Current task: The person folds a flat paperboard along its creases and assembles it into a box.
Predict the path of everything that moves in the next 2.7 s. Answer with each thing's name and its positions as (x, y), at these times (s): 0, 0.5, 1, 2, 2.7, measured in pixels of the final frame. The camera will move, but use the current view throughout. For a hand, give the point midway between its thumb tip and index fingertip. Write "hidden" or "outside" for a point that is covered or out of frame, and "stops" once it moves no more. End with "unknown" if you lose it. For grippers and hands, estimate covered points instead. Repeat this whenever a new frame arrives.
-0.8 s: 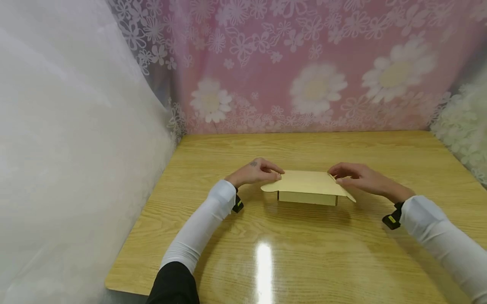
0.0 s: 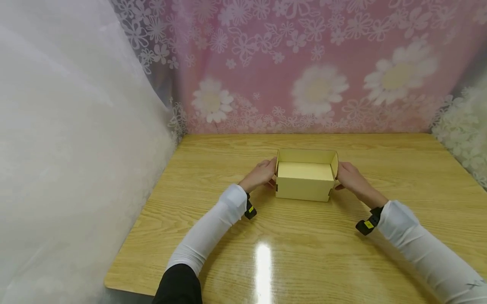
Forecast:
left hand: (281, 162) (282, 163) (281, 151) (285, 154) (284, 170)
right hand: (329, 165) (329, 164) (338, 156) (335, 161) (332, 174)

